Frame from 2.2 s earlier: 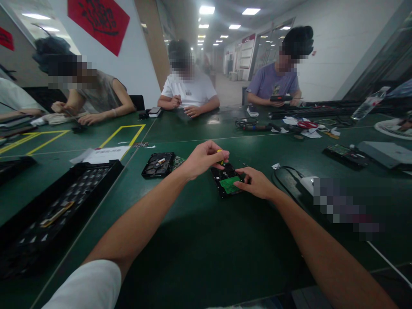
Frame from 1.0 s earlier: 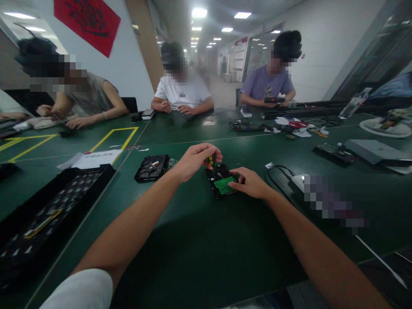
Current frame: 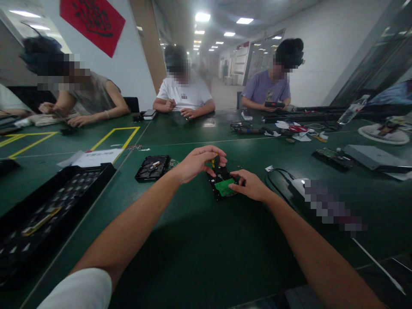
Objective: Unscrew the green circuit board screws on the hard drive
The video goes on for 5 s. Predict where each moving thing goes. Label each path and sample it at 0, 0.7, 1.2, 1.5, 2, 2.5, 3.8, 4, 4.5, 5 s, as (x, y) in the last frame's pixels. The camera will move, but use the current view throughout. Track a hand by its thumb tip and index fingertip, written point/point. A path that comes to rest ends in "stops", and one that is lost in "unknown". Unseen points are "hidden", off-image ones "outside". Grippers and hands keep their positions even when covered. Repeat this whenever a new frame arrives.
right hand: (231, 185)/(230, 174) (231, 186)/(230, 174) (231, 185)/(230, 174) (230, 185)/(230, 174) (231, 186)/(230, 174) (230, 186)/(230, 175) (231, 185)/(230, 174) (231, 186)/(230, 174) (229, 188)/(227, 176) (231, 200)/(227, 178)

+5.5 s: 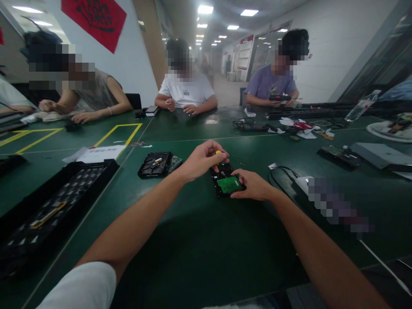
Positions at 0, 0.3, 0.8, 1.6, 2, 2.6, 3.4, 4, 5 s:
left hand: (229, 155)/(225, 152) (224, 148)/(230, 152) (227, 152)/(224, 151) (228, 152)/(222, 152) (224, 148)/(227, 148) (229, 156)/(219, 152) (224, 149)/(228, 151) (228, 154)/(231, 154) (222, 146)/(227, 151)

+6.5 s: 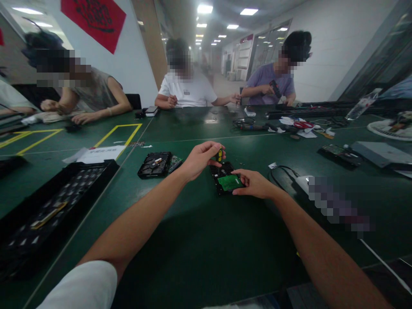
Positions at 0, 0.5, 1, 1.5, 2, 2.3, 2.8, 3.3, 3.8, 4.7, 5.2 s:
left hand: (222, 145)/(224, 150) (222, 146)/(227, 148) (228, 153)/(225, 148) (224, 148)/(222, 148) (220, 145)/(226, 145) (225, 149)/(221, 148) (224, 147)/(225, 149) (223, 147)/(227, 147) (225, 150)/(221, 152) (223, 148)/(225, 149) (227, 152)/(222, 152)

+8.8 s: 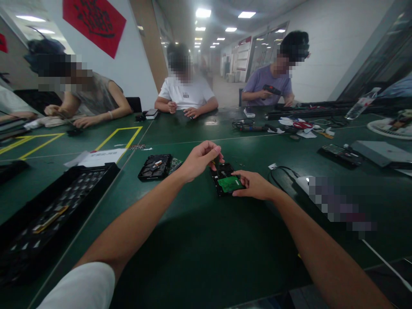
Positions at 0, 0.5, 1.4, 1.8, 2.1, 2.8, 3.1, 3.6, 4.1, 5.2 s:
left hand: (221, 147)/(219, 152) (227, 153)/(223, 156) (228, 152)/(224, 156) (231, 152)/(228, 154) (229, 155)/(227, 154) (223, 150)/(226, 153) (221, 146)/(224, 150) (224, 148)/(225, 151) (224, 149)/(225, 151) (225, 151)/(221, 153)
right hand: (234, 194)/(231, 175) (234, 194)/(231, 175) (234, 194)/(231, 175) (234, 194)/(231, 175) (234, 194)/(231, 175) (234, 194)/(231, 175) (234, 194)/(231, 175) (234, 194)/(231, 175) (234, 194)/(231, 175) (238, 181)/(237, 176)

